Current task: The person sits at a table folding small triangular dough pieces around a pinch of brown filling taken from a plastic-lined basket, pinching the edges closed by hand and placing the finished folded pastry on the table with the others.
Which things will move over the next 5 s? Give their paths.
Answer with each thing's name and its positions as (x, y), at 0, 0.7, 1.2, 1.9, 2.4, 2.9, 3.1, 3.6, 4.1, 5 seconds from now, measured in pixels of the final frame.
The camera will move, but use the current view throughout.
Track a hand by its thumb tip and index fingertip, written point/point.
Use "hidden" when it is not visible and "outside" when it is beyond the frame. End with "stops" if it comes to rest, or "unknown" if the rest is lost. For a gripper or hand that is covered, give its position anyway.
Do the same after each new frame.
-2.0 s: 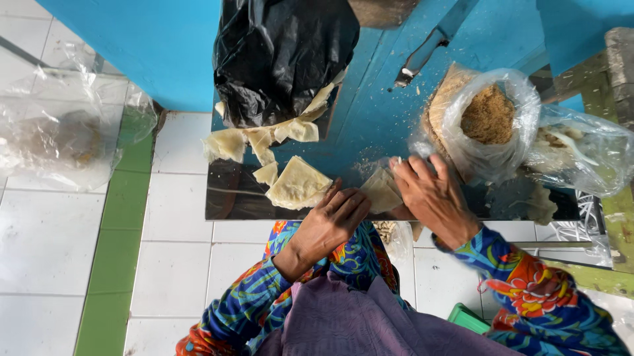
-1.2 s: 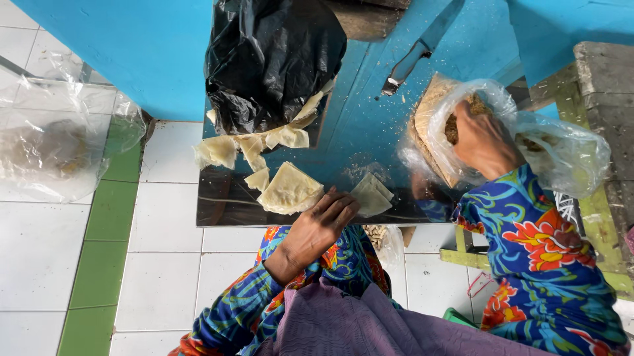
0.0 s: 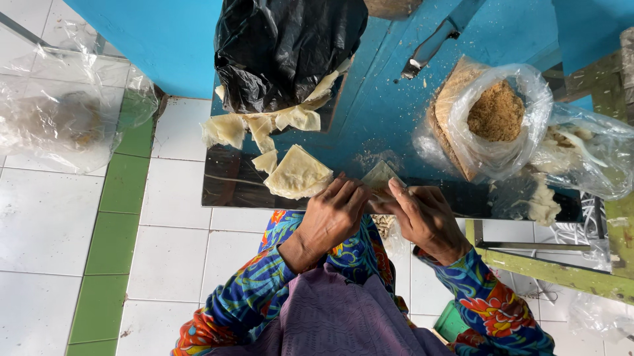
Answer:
thin triangular dough wrapper: (380, 181) (378, 182) (379, 179) (385, 177) (386, 173) (379, 175) (380, 179) (404, 183) (430, 188) (430, 188)
left hand: (360, 204)/(365, 191) (367, 215)/(377, 192) (376, 204)/(379, 190) (378, 194)/(375, 184) (369, 190)/(376, 181) (366, 198)/(370, 181) (369, 200)/(374, 172) (355, 206)/(366, 185) (354, 198)/(370, 181) (359, 196)/(363, 188)
right hand: (392, 204)/(395, 182) (404, 201)/(404, 186) (392, 199)/(401, 161) (393, 197)/(400, 147) (397, 184)/(396, 137) (397, 190)/(394, 167) (396, 192)/(390, 169) (395, 175)/(404, 143) (497, 128)/(507, 106) (375, 188)/(376, 172)

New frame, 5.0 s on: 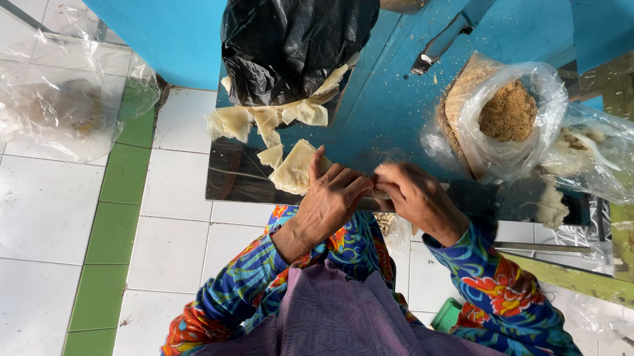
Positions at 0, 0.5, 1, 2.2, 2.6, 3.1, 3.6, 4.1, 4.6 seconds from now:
thin triangular dough wrapper: (381, 188) (385, 179) (386, 175) (383, 177) (385, 172) (387, 164) (389, 156) (432, 175) (432, 175)
left hand: (364, 192)/(369, 185) (365, 191)/(372, 180) (366, 199)/(381, 185) (375, 172)/(378, 169) (371, 180)/(374, 169) (380, 189)/(382, 159) (314, 161)/(311, 133) (284, 170)/(282, 139) (301, 165)/(279, 131)
right hand: (380, 184)/(382, 168) (398, 192)/(404, 168) (405, 193)/(403, 168) (399, 178)/(400, 122) (397, 179)/(399, 143) (404, 186)/(399, 151) (401, 162)/(414, 119) (309, 184)/(300, 143) (317, 175)/(315, 128)

